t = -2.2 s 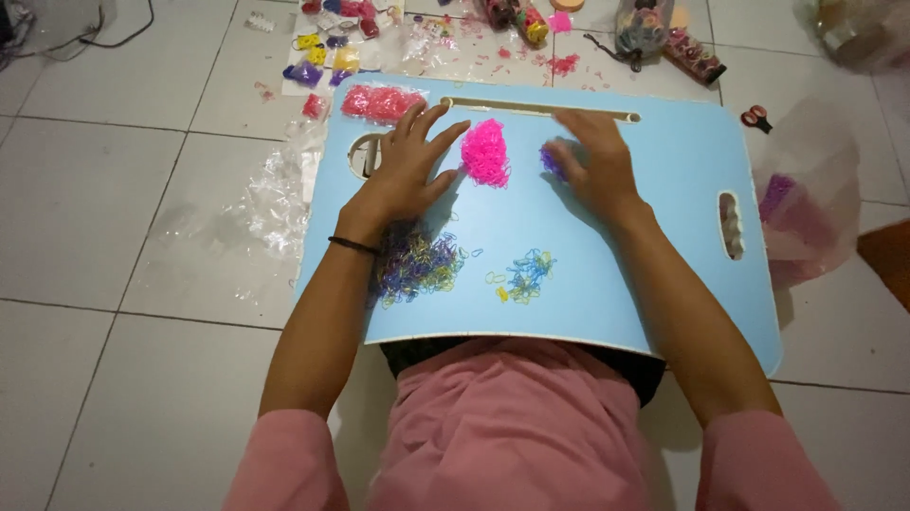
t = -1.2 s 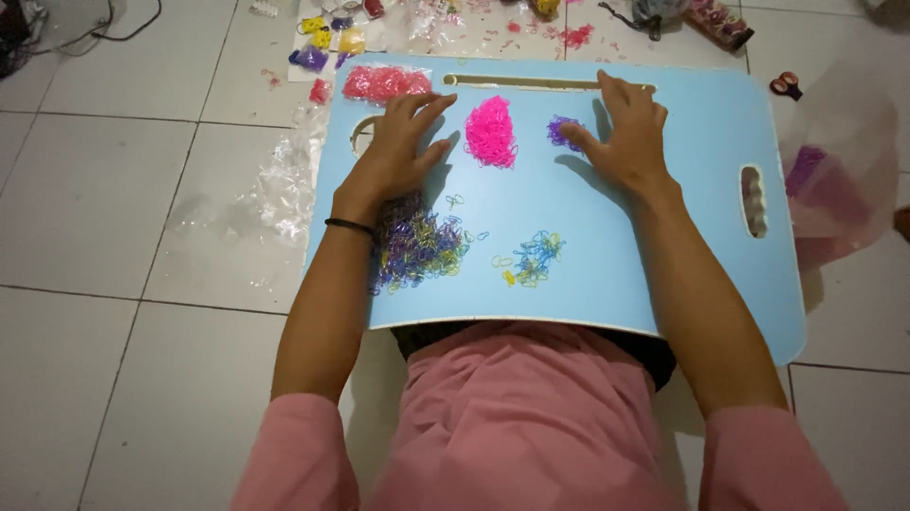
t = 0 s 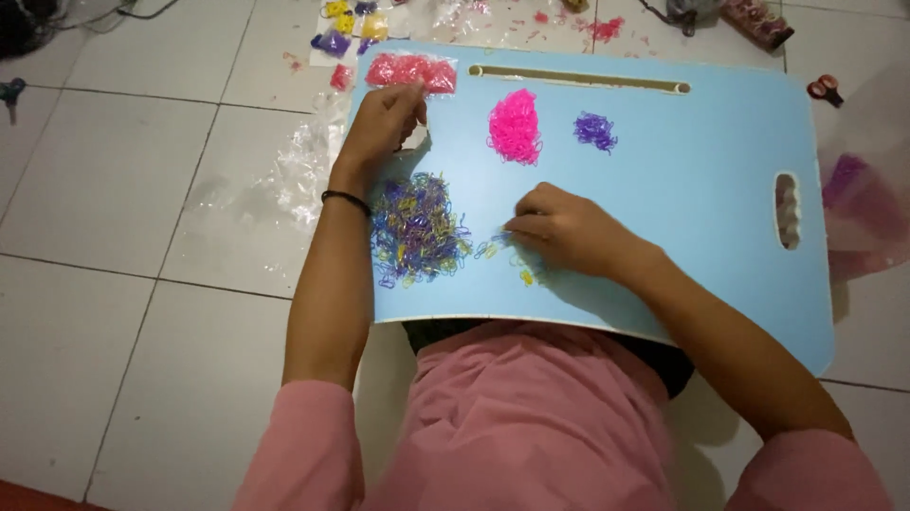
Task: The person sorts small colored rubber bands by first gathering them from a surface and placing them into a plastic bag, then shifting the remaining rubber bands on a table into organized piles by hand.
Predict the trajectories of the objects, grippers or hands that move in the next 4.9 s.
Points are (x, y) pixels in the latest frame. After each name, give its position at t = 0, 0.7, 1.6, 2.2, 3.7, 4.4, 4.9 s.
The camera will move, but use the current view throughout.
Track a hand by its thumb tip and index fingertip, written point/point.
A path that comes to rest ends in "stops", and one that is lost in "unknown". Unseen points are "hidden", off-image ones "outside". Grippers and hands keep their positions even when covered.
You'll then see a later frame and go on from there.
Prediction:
small pile of blue and yellow rubber bands: (523, 258) hidden (564, 257) (570, 256) (569, 262) (567, 261) (568, 252)
left hand: (417, 83)/(420, 124) (420, 89)/(419, 128) (500, 176)/(495, 169) (555, 266)/(535, 227) (556, 260)/(560, 228) (558, 257)/(561, 218) (557, 256)/(558, 217)
right hand: (521, 238)/(509, 229) (487, 286)/(492, 214) (559, 294)/(579, 224) (565, 293)/(580, 226) (550, 293)/(568, 221) (551, 292)/(564, 222) (552, 289)/(573, 215)

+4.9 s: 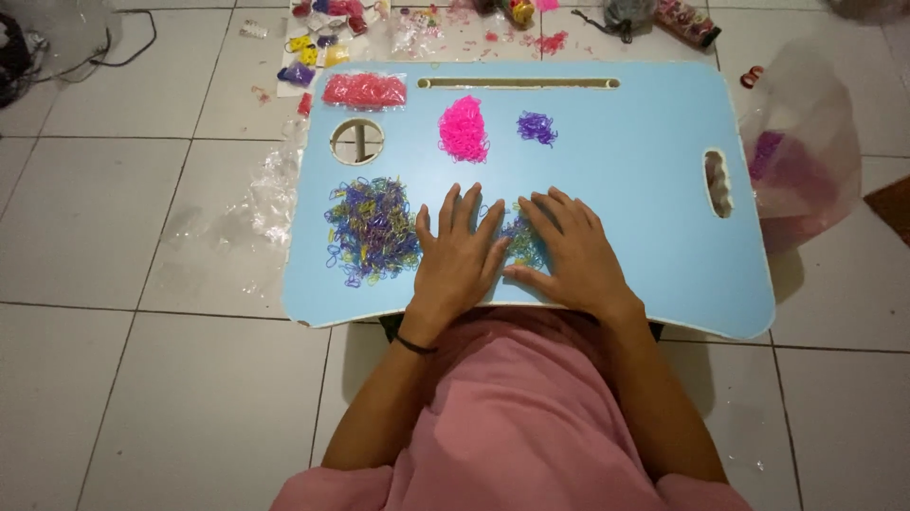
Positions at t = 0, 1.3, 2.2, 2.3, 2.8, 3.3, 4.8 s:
right hand: (506, 271)/(518, 201) (509, 268)/(525, 196) (509, 267)/(522, 212) (509, 269)/(524, 221) (510, 270)/(524, 217) (508, 274)/(516, 222) (511, 274)/(525, 208)

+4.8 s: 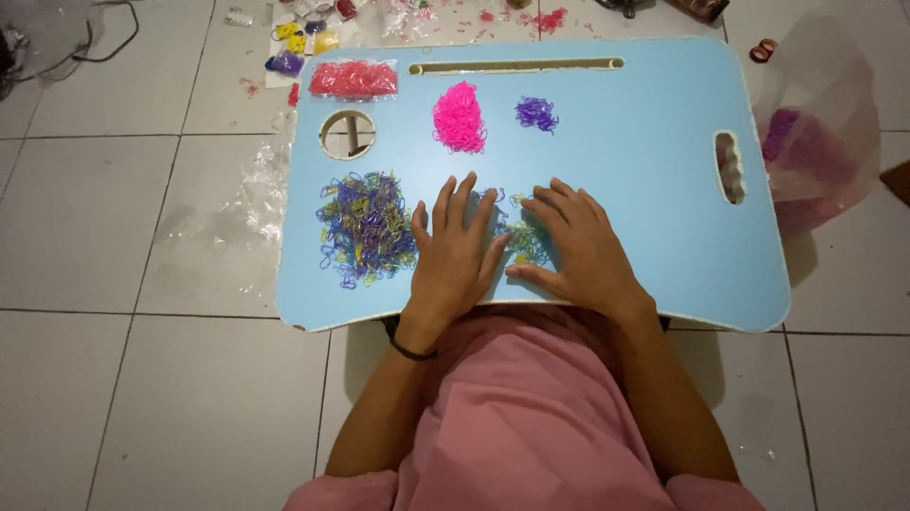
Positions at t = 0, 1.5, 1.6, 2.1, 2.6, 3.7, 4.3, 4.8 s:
left hand: (505, 234)/(497, 194) (506, 239)/(504, 211) (506, 238)/(504, 207) (501, 237)/(499, 227) (499, 237)/(500, 222) (502, 237)/(499, 203) stops
right hand: (508, 272)/(521, 203) (506, 277)/(509, 213) (506, 278)/(509, 209) (505, 273)/(506, 207) (504, 274)/(506, 208) (506, 278)/(504, 221) (504, 281)/(504, 220) (505, 276)/(509, 205)

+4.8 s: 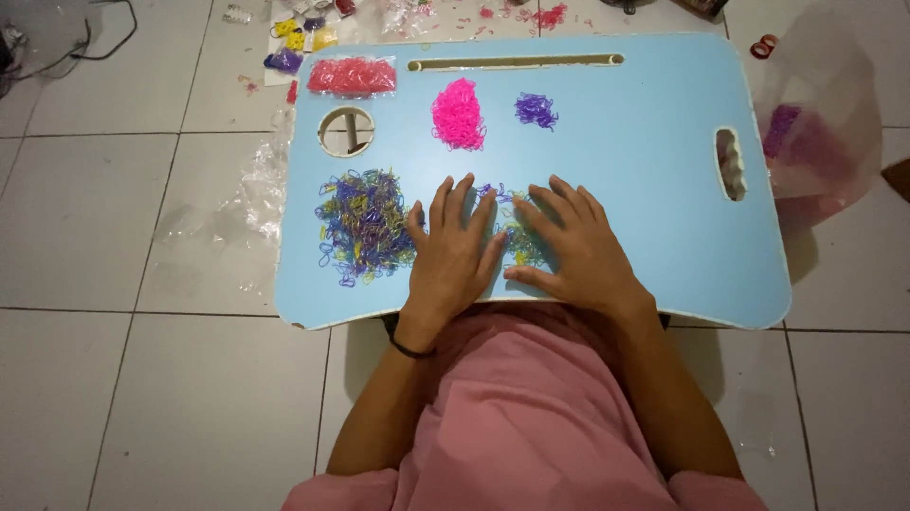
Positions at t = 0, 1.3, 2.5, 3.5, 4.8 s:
left hand: (503, 233)/(496, 196) (507, 236)/(512, 204) (508, 241)/(508, 221) (511, 240)/(509, 212) (487, 232)/(494, 212)
right hand: (505, 273)/(509, 203) (516, 255)/(528, 201) (515, 257)/(520, 220) (514, 259)/(515, 215) (511, 261)/(518, 198)

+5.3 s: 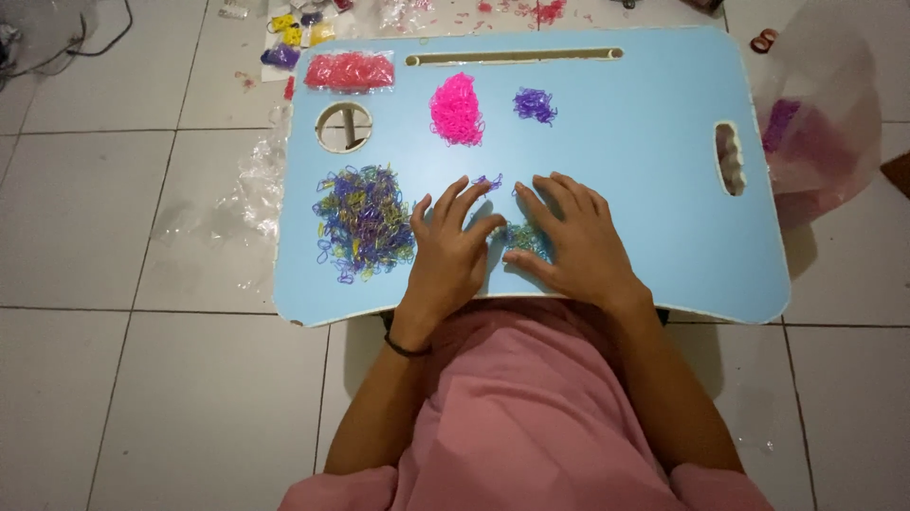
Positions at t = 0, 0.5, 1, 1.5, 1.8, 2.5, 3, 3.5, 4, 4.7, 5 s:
right hand: (508, 256)/(515, 188) (507, 268)/(512, 218) (507, 264)/(515, 210) (510, 258)/(519, 206) (509, 266)/(518, 227) (511, 257)/(523, 222) (510, 260)/(522, 225) (509, 262)/(511, 219) (510, 260)/(516, 217) (510, 261)/(515, 219) (509, 263)/(511, 223)

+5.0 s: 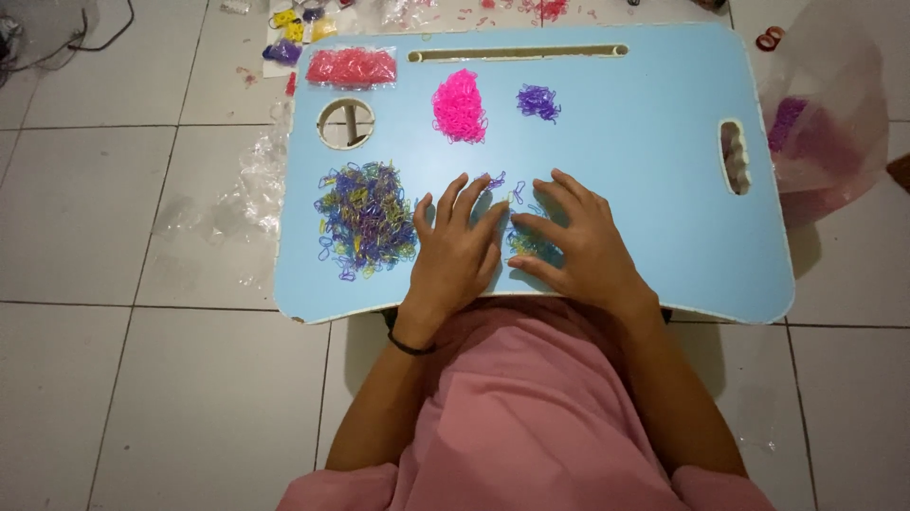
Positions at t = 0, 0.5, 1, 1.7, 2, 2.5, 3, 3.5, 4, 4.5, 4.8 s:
left hand: (494, 233)/(506, 207) (509, 233)/(509, 206) (508, 239)/(513, 224) (493, 237)/(510, 221) (495, 237)/(513, 226) (490, 235)/(506, 208) (497, 236)/(512, 212) (505, 233)/(507, 202) (502, 235)/(505, 216) (496, 243)/(512, 229) (500, 245)/(514, 241)
right hand: (511, 261)/(514, 220) (513, 257)/(518, 200) (512, 259)/(515, 211) (512, 260)/(516, 215) (515, 258)/(522, 221) (512, 256)/(519, 214) (513, 257)/(517, 223) (513, 249)/(526, 206) (514, 244)/(534, 200) (556, 220)/(547, 217) (544, 235)/(532, 231)

